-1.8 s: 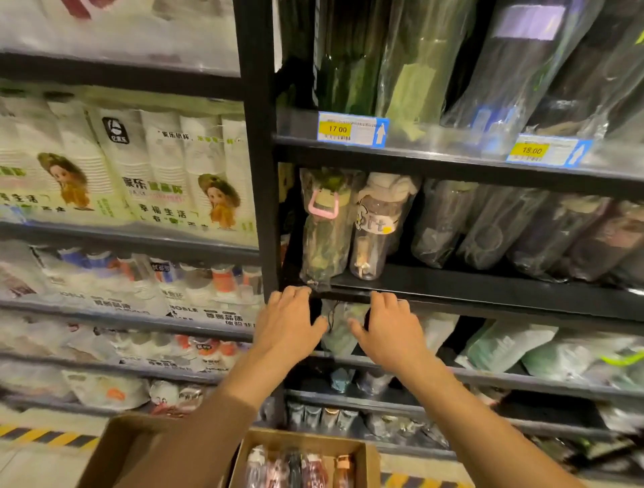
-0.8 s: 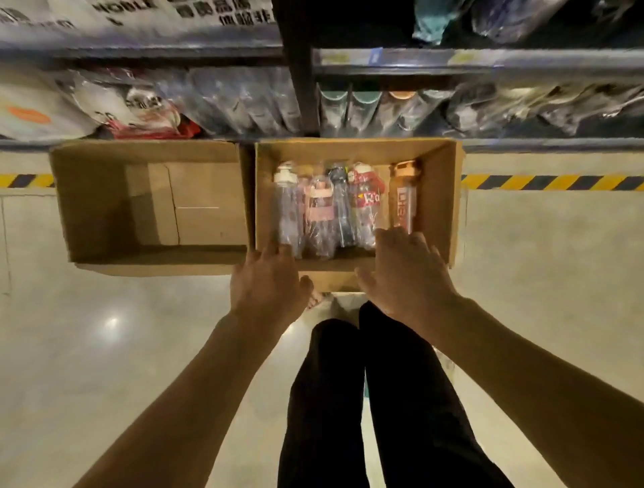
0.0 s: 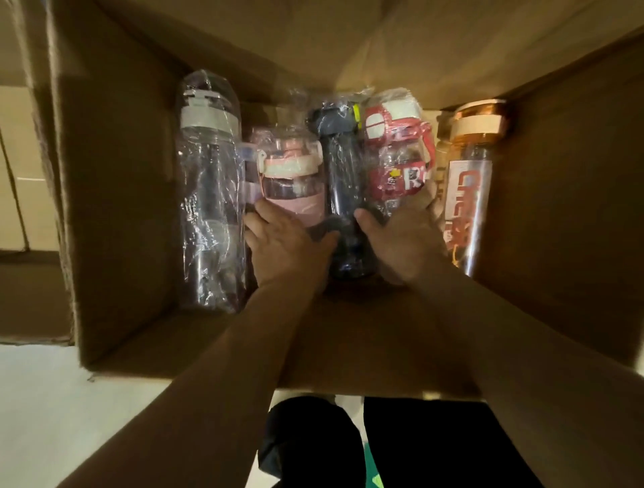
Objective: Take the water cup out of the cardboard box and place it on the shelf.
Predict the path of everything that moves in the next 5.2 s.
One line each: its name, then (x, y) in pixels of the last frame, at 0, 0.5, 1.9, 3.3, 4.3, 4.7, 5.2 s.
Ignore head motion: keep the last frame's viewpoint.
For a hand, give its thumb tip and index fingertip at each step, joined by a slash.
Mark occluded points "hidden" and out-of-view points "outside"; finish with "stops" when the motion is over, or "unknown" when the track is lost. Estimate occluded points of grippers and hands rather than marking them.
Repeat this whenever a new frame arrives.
bottle with red lid and red band: (396, 183) (429, 205) hidden hidden hidden hidden hidden
left hand: (338, 233)/(257, 196) (357, 240)/(288, 205) unknown
right hand: (358, 210)/(427, 184) (387, 221)/(428, 203) unknown

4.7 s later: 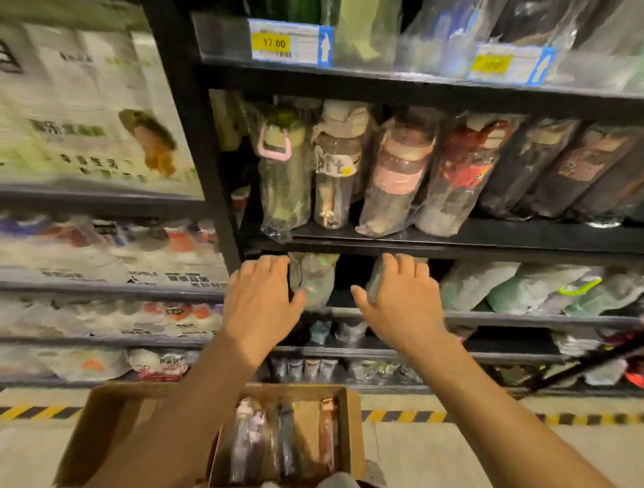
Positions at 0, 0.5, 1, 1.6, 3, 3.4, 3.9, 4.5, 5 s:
dark gray bottle with lime latch: (286, 440) (286, 440) (286, 440) (285, 437) (252, 369) (245, 295) (410, 246) (536, 217) (517, 194)
orange translucent bottle: (328, 434) (328, 434) (328, 434) (325, 433) (330, 370) (372, 315) (556, 273) outside (642, 192)
left hand: (304, 282)/(287, 255) (205, 414)/(192, 385) (263, 467)/(256, 451) (297, 444)/(269, 439) (271, 394)/(250, 364) (277, 332)/(233, 284) (463, 283)/(406, 217) (598, 249)/(530, 204) (572, 216)/(517, 182)
right hand: (352, 282)/(387, 253) (251, 415)/(283, 382) (290, 456)/(305, 443) (309, 449)/(335, 435) (310, 405)/(335, 376) (333, 356)/(383, 314) (490, 308)/(543, 268) (617, 249)/outside (571, 222)/(605, 198)

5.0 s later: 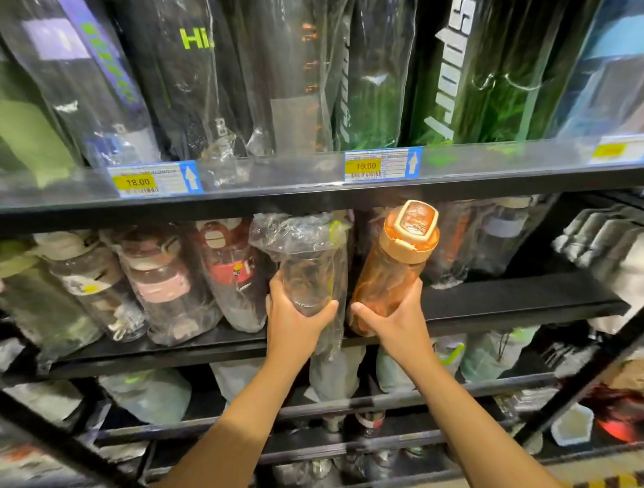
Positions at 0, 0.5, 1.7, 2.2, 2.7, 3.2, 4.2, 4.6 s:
orange translucent bottle: (392, 270) (368, 265) (366, 256) stops
left hand: (338, 302)/(292, 268) (328, 281)/(290, 268) (205, 417)/(196, 390) outside outside outside outside outside
right hand: (351, 305)/(393, 270) (341, 293)/(376, 263) (264, 408)/(296, 371) outside outside outside outside outside

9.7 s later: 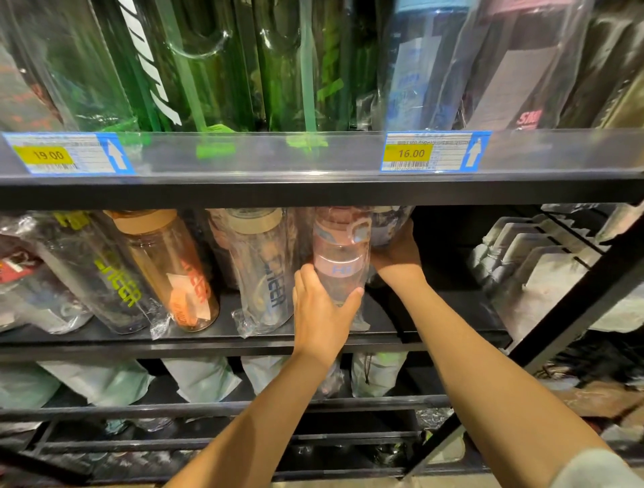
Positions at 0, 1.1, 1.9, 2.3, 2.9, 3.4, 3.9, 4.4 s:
bottle with red lid and red band: (30, 282) (30, 282) (30, 282) (30, 282) (30, 282) (30, 282) (23, 268) (2, 273)
pink bottle with blue lid accents: (341, 264) (342, 263) (362, 268) stops
dark blue bottle with pale blue band: (386, 233) (429, 268) (425, 271) (425, 271) (425, 271) (425, 271) hidden hidden
left hand: (359, 288)/(321, 272) (363, 289)/(327, 280) (132, 312)/(93, 281) (100, 296)/(53, 260) (114, 294)/(73, 264) outside outside outside
right hand: (355, 235)/(384, 214) (406, 288)/(452, 256) (186, 322)/(233, 270) (135, 293)/(200, 265) (147, 297)/(196, 269) (74, 330)/(124, 313) outside/(63, 257) outside/(18, 281)

